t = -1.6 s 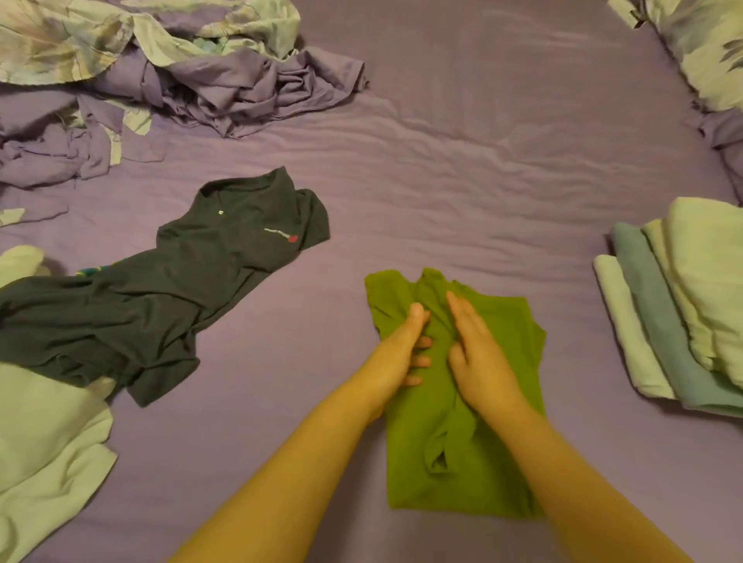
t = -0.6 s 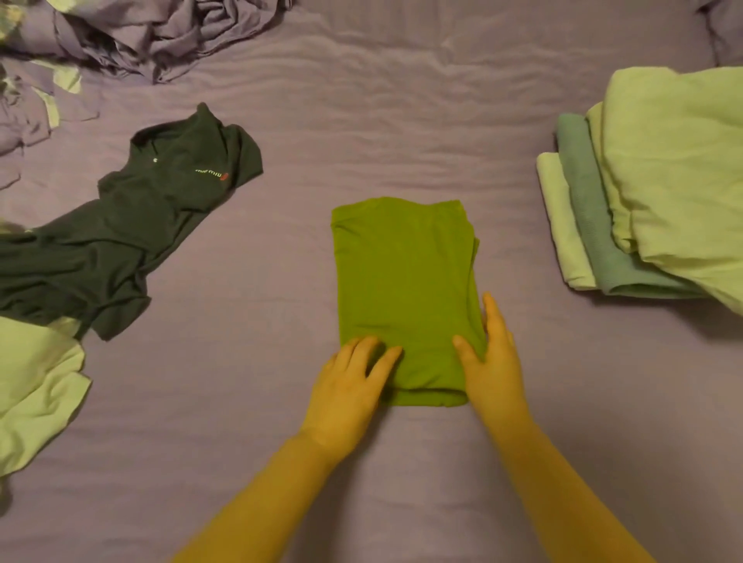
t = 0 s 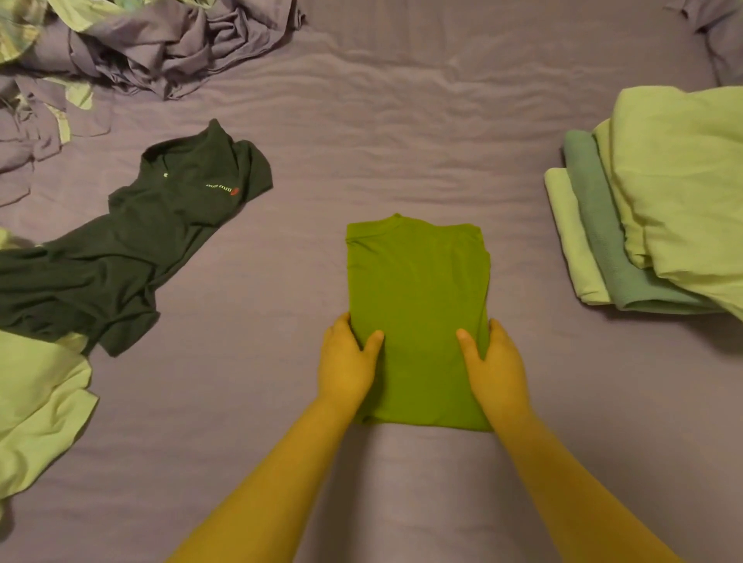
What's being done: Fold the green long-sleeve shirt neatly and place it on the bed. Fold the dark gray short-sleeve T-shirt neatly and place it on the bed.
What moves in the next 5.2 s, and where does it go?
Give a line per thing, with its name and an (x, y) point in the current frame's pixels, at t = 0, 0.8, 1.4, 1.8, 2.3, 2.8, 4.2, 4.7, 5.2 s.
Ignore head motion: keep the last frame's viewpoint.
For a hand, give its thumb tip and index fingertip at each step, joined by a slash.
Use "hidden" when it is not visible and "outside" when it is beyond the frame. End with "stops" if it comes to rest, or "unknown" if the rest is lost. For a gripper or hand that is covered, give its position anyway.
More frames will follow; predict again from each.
green long-sleeve shirt: (419, 323) (547, 240) (691, 209) (691, 218) (676, 151) stops
dark gray short-sleeve T-shirt: (130, 246) (130, 246) (130, 246) (130, 246) (130, 246) (130, 246) (104, 213) outside hidden
left hand: (380, 332)/(360, 319) (510, 166)/(518, 167) (723, 171)/(648, 154) (701, 204)/(675, 139) (544, 260)/(522, 247) (291, 366)/(289, 355) outside unknown
right hand: (462, 330)/(483, 321) (656, 165)/(657, 140) outside outside (637, 328)/(641, 273) (351, 351)/(348, 284) outside unknown

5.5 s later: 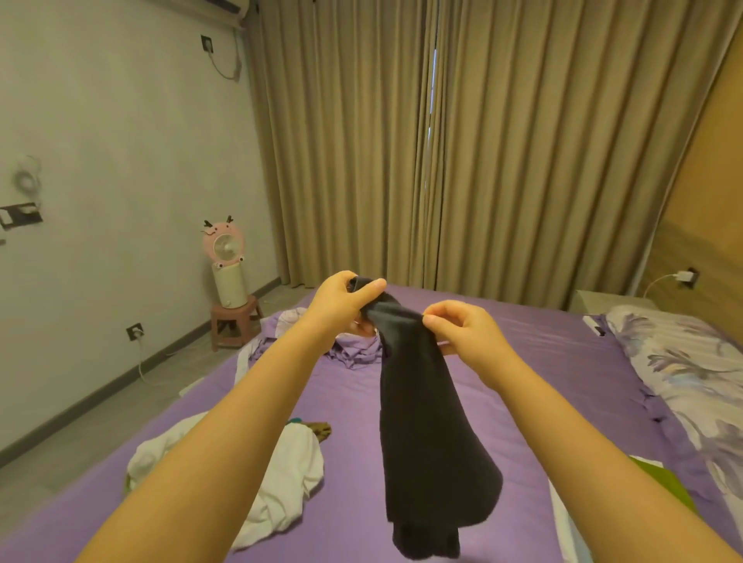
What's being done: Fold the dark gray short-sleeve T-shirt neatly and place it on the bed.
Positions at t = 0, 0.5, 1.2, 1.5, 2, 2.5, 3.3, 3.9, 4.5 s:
dark gray short-sleeve T-shirt: (427, 424) (432, 377) (405, 416) (415, 418) (448, 468) (444, 410) (446, 401) (459, 392) (417, 437)
left hand: (385, 280)/(372, 287) (414, 337)/(417, 335) (404, 310)/(408, 324) (405, 350)/(409, 332) (416, 371)/(394, 327) (358, 311)/(361, 293) (365, 279)/(378, 259) (431, 294)/(433, 266) (431, 299)/(431, 306)
right hand: (426, 316)/(419, 320) (470, 259)/(463, 256) (375, 424)/(414, 350) (436, 373)/(428, 338) (443, 386)/(447, 355) (508, 369)/(507, 348) (555, 377)/(524, 345) (462, 312)/(458, 308) (460, 394)/(446, 378)

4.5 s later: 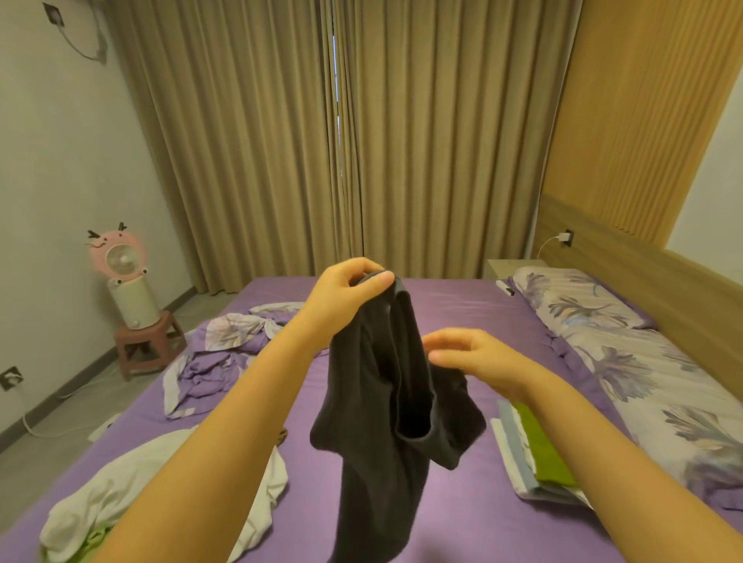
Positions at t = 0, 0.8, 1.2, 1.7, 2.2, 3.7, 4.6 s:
dark gray short-sleeve T-shirt: (385, 412) (367, 369) (384, 418) (405, 445) (404, 476) outside (370, 522)
left hand: (391, 274)/(392, 281) (326, 241)/(330, 250) (300, 286)/(301, 296) (326, 323)/(332, 327) (328, 382)/(324, 385) (301, 463)/(302, 465) (338, 455)/(341, 444)
right hand: (427, 359)/(412, 347) (439, 332)/(429, 338) (443, 339)/(438, 313) (469, 335)/(474, 345) (469, 366)/(465, 361) (412, 473)/(411, 481) (422, 472)/(433, 460)

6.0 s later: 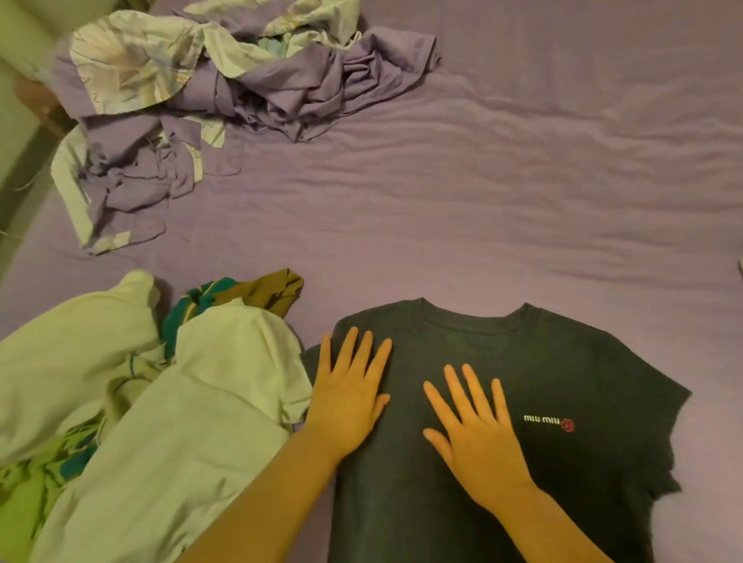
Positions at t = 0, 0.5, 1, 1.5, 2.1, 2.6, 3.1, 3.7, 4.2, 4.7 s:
dark gray short-sleeve T-shirt: (493, 453) (477, 452) (466, 450) (477, 484) (478, 531) (486, 547) outside (481, 543) (485, 550) (466, 466)
left hand: (388, 400)/(382, 342) (332, 360)/(314, 358) (325, 336)/(316, 305) (367, 491)/(381, 439) outside outside outside outside (542, 545)/(531, 466) (607, 435)/(609, 365)
right hand: (425, 421)/(434, 384) (351, 396)/(366, 356) (318, 411)/(350, 354) (396, 484)/(411, 435) outside outside outside outside (598, 484)/(598, 428) (630, 417)/(679, 365)

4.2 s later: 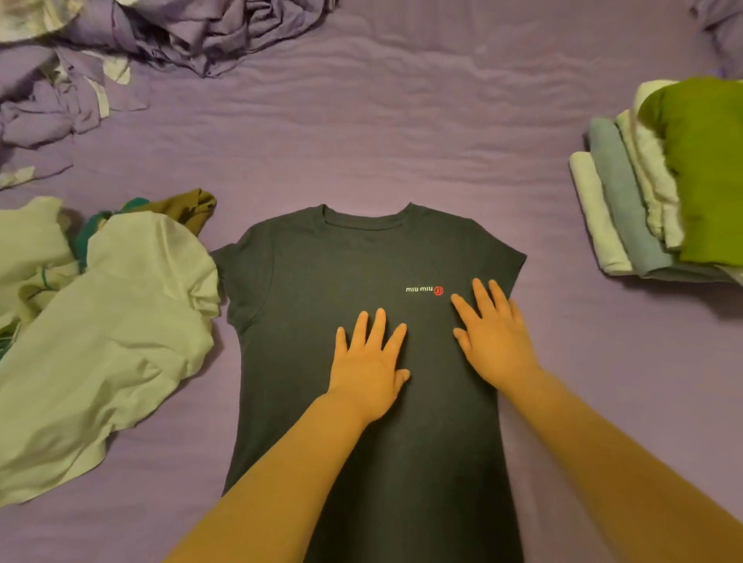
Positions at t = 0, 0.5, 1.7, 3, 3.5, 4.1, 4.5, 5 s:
dark gray short-sleeve T-shirt: (371, 383) (362, 335) (365, 329) (374, 372) (373, 378) (370, 370) (368, 331) (364, 298)
left hand: (410, 367)/(404, 316) (467, 294)/(469, 243) (285, 256)/(274, 203) (327, 370)/(320, 338) outside/(339, 536) (327, 552)/(319, 547) (297, 382)/(307, 367) (292, 242)/(290, 238)
right hand: (454, 323)/(456, 285) (484, 279)/(514, 234) (330, 298)/(341, 272) (348, 424)/(363, 396) (393, 558)/(385, 505) (385, 554)/(383, 543) (407, 394)/(400, 360) (399, 247)/(407, 234)

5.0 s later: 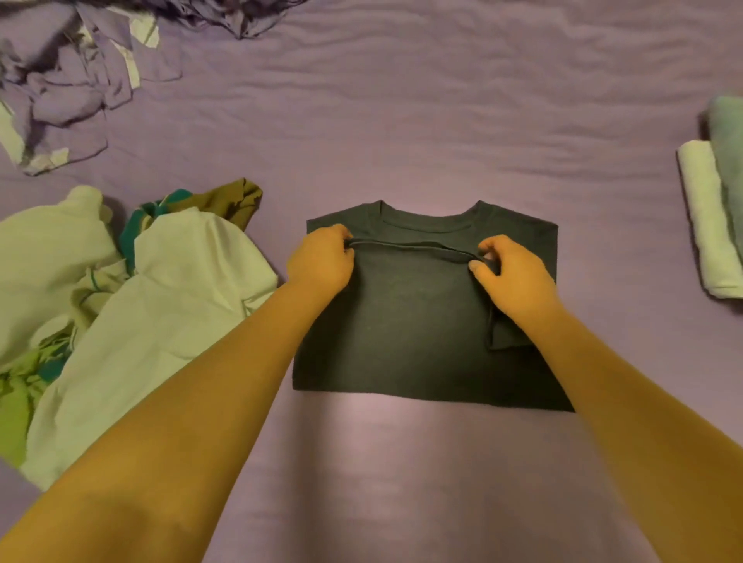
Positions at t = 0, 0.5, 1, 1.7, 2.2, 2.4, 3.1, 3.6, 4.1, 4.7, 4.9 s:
dark gray short-sleeve T-shirt: (427, 313) (433, 313) (435, 311) (436, 297) (431, 298) (426, 296) (360, 291) (366, 290) (470, 265) outside hidden
left hand: (349, 247)/(346, 240) (382, 285)/(383, 256) (386, 245)/(377, 236) (373, 207)/(365, 194) (437, 283)/(417, 239) (447, 258)/(427, 230) (323, 257)/(313, 240) (347, 263)/(335, 269) (429, 229)/(417, 203) unknown
right hand: (471, 259)/(479, 242) (502, 312)/(496, 278) (507, 324)/(513, 256) (545, 229)/(571, 204) (529, 274)/(562, 251) (508, 275)/(538, 233) (402, 277)/(400, 242) (396, 277)/(409, 269) (538, 226)/(557, 194) unknown

